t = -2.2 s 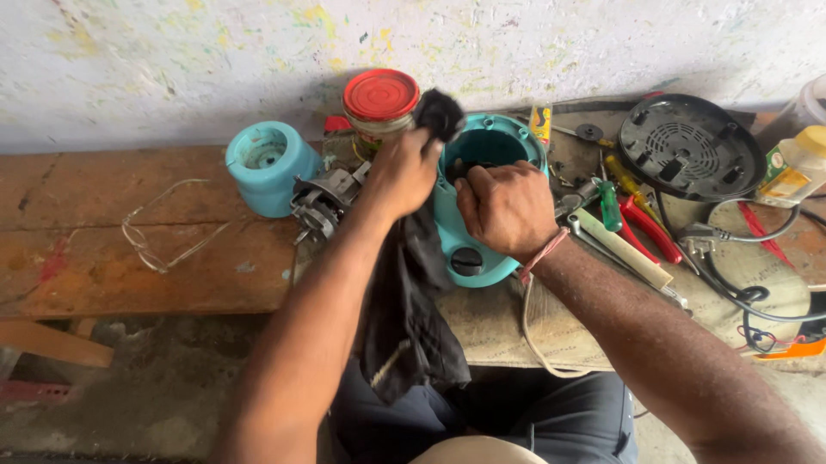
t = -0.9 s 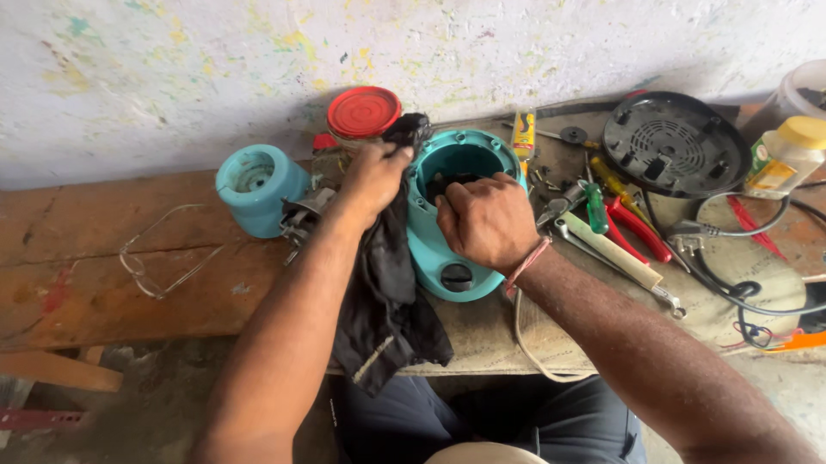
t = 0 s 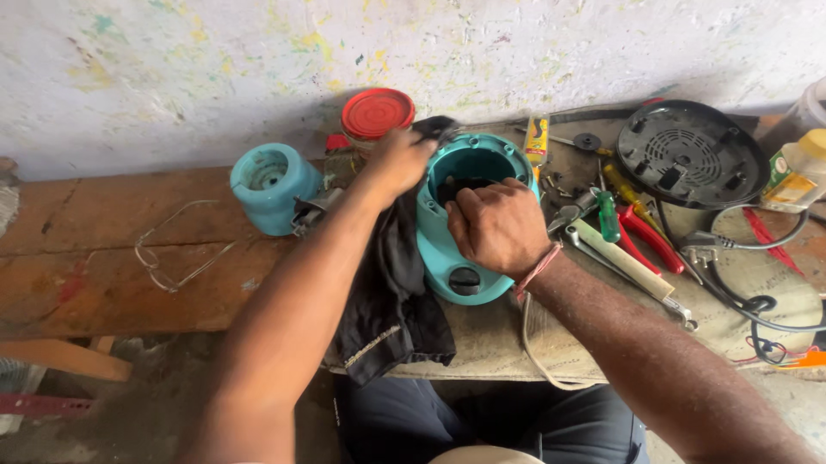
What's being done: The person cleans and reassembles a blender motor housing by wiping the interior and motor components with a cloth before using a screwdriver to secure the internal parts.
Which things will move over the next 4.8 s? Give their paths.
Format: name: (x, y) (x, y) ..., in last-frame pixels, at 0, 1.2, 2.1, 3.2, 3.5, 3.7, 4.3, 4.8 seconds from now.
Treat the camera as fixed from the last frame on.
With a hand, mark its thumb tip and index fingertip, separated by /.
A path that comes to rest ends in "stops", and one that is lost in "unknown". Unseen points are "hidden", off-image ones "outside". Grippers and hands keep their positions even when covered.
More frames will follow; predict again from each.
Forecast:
black cleaning cloth: (394, 273) (392, 271) (386, 280) (493, 346) (601, 278) (598, 269) (558, 253) (573, 297)
teal blender housing with black knob: (474, 222) (475, 219) (475, 226) (469, 246) (469, 246) (469, 246) (473, 220) (468, 223)
left hand: (434, 144)/(424, 152) (416, 163)/(411, 168) (398, 203)/(390, 205) (498, 353)/(488, 317) (559, 417)/(567, 378) (454, 190)/(449, 167) (471, 168)/(461, 130) (470, 177)/(457, 132)
right hand: (447, 207)/(466, 216) (450, 203)/(469, 212) (451, 200)/(467, 209) (534, 353)/(527, 293) (622, 253)/(617, 212) (644, 154)/(631, 144) (509, 129)/(509, 120) (525, 188)/(533, 181)

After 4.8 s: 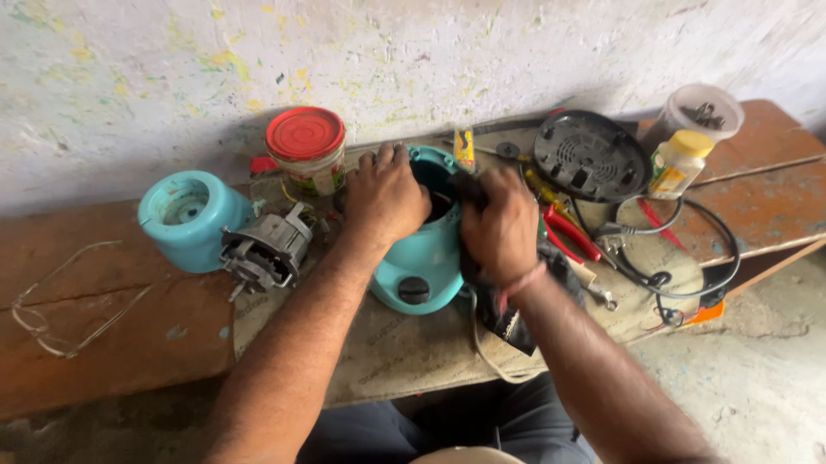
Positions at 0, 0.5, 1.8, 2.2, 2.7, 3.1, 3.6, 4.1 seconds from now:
black cleaning cloth: (523, 294) (544, 278) (502, 267) (494, 287) (502, 276) (519, 264) (565, 259) (522, 268)
left hand: (418, 187)/(402, 145) (419, 188)/(400, 145) (423, 195)/(402, 142) (421, 193)/(398, 144) (422, 195)/(400, 144) (426, 194)/(405, 140) (423, 186)/(403, 139) (424, 160)/(406, 118)
right hand: (472, 195)/(479, 188) (466, 222)/(477, 213) (473, 176)/(470, 162) (470, 214)/(476, 203) (475, 201)/(470, 187) (468, 157)/(463, 149) (617, 167)/(626, 163) (506, 269)/(495, 230)

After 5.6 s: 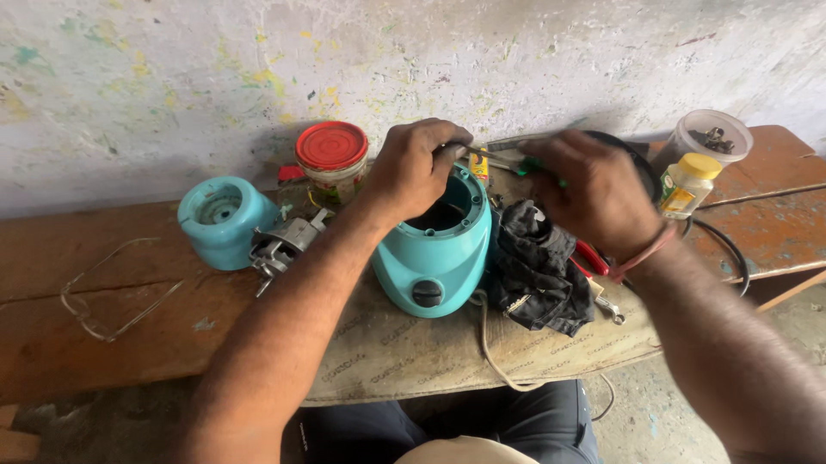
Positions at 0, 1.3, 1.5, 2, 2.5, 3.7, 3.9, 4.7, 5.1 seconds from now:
green-handled screwdriver: (519, 165) (591, 182) (543, 201) (520, 207) (528, 203) (518, 190) (514, 189) (530, 202) (559, 190)
left hand: (459, 144)/(468, 133) (443, 183)/(465, 161) (439, 189)/(474, 163) (443, 195)/(476, 171) (440, 197)/(476, 174) (441, 194)/(476, 171) (440, 195)/(472, 169) (439, 188)/(458, 146) (440, 187)/(459, 146)
right hand: (525, 172)/(517, 150) (535, 177)/(532, 171) (500, 196)/(498, 186) (486, 189)/(482, 181) (491, 196)/(490, 186) (487, 191)/(482, 181) (481, 191)/(476, 180) (490, 192)/(482, 178) (511, 194)/(509, 184)

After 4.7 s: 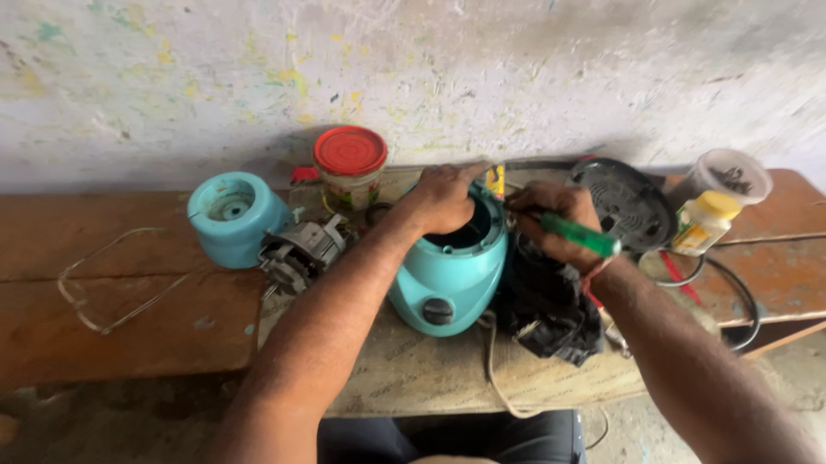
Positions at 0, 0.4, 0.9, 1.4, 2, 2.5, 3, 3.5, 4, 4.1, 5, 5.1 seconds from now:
green-handled screwdriver: (551, 223) (581, 214) (530, 201) (577, 228) (570, 253) (568, 255) (564, 258) (562, 263) (596, 246) (602, 220) (477, 155) (482, 151)
light blue blender top cover: (237, 219) (237, 219) (237, 219) (237, 219) (250, 194) (415, 158) (447, 157) (239, 171) (225, 224) stops
left hand: (457, 201)/(478, 159) (457, 200)/(479, 160) (452, 200)/(477, 147) (371, 144)/(361, 105) (248, 190)/(227, 176) (340, 99)/(381, 95) (357, 102)/(390, 94) (267, 135)/(246, 106) (309, 161)/(285, 139) (374, 186)/(358, 159) (412, 199)/(416, 176) (412, 199)/(415, 174)
right hand: (511, 211)/(504, 196) (531, 213)/(530, 203) (495, 197)/(491, 185) (534, 214)/(534, 204) (542, 232)/(539, 223) (543, 236)/(543, 225) (538, 237)/(539, 225) (533, 241)/(537, 226) (559, 216)/(549, 198) (566, 195)/(545, 188) (449, 181)/(440, 172) (457, 175)/(446, 167)

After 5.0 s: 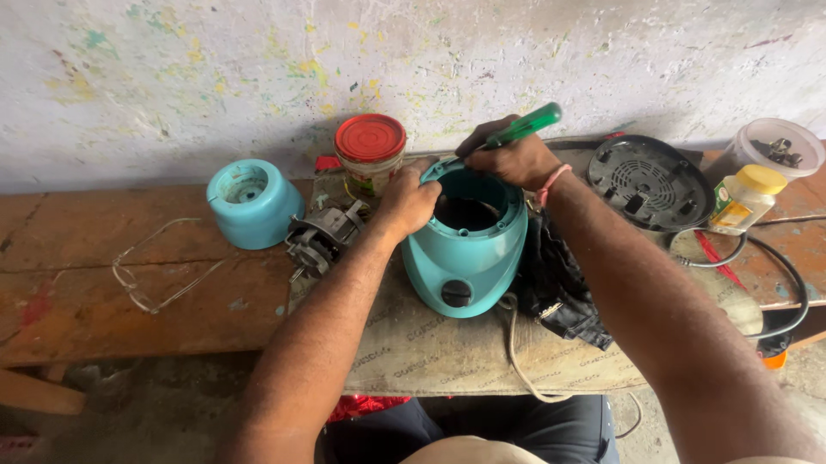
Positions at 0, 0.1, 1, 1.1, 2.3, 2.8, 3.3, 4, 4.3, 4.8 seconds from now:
green-handled screwdriver: (499, 138) (505, 133) (509, 134) (496, 139) (515, 146) (479, 163) (471, 170) (471, 156) (464, 155) (468, 144)
left hand: (433, 183)/(439, 161) (433, 184)/(437, 159) (435, 184)/(435, 160) (434, 185)/(437, 161) (420, 171)/(411, 151) (426, 198)/(417, 172) stops
right hand: (471, 165)/(461, 156) (479, 158)/(468, 151) (475, 162)/(464, 153) (476, 167)/(466, 156) (476, 157)/(473, 146) (446, 178)/(445, 168) (443, 180)/(444, 171) (438, 169)/(449, 164) (432, 167)/(444, 163) (436, 160)/(449, 159)

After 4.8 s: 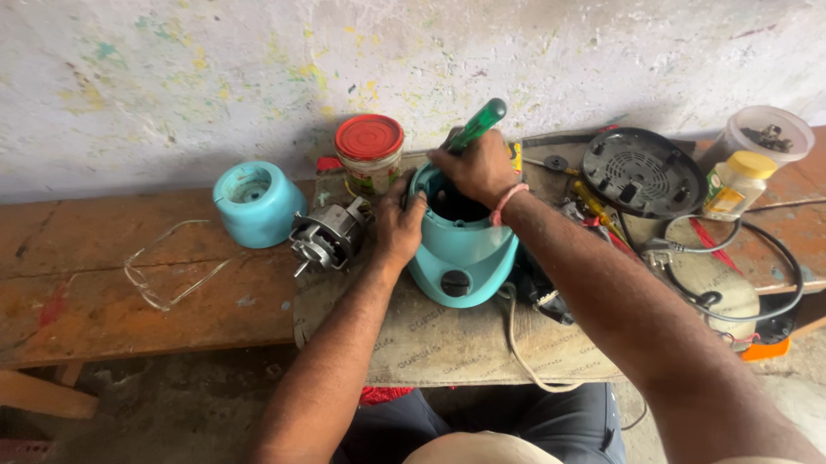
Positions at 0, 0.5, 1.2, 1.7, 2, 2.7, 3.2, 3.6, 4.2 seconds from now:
green-handled screwdriver: (462, 140) (465, 146) (469, 137) (467, 146) (488, 136) (519, 171) (494, 178) stops
left hand: (422, 195)/(418, 171) (424, 192)/(417, 168) (430, 210)/(412, 178) (432, 209)/(409, 174) (415, 185)/(402, 164) (409, 177)/(396, 176) (461, 269)/(390, 205) stops
right hand: (432, 157)/(444, 155) (430, 163)/(440, 160) (425, 160)/(430, 167) (429, 163)/(432, 169) (434, 149)/(437, 153) (450, 174)/(432, 155) (428, 182)/(423, 178) (434, 188)/(427, 183) (432, 186)/(428, 185)

